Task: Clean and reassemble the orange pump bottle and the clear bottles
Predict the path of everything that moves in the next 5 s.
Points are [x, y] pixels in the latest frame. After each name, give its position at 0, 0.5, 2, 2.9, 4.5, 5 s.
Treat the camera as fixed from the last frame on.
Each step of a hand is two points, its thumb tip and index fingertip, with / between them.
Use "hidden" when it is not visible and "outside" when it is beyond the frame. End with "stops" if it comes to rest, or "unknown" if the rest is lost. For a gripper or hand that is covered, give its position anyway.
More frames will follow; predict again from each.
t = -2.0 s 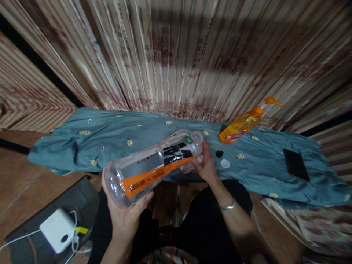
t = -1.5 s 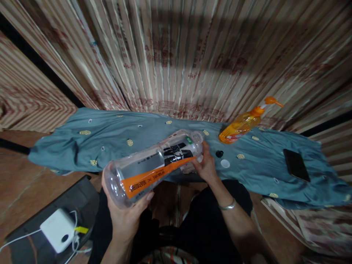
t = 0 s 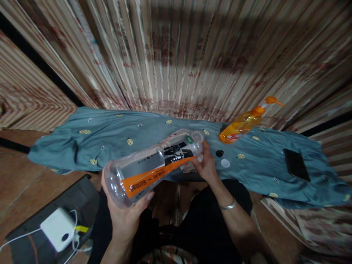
large clear bottle with orange and black label: [152, 167] [152, 167] [152, 167] [149, 167] [144, 168] hidden
right hand: [188, 156]/[196, 140] [187, 155]/[196, 140] [187, 155]/[197, 139] [186, 155]/[194, 139] [184, 154]/[190, 141] [183, 153]/[189, 141]

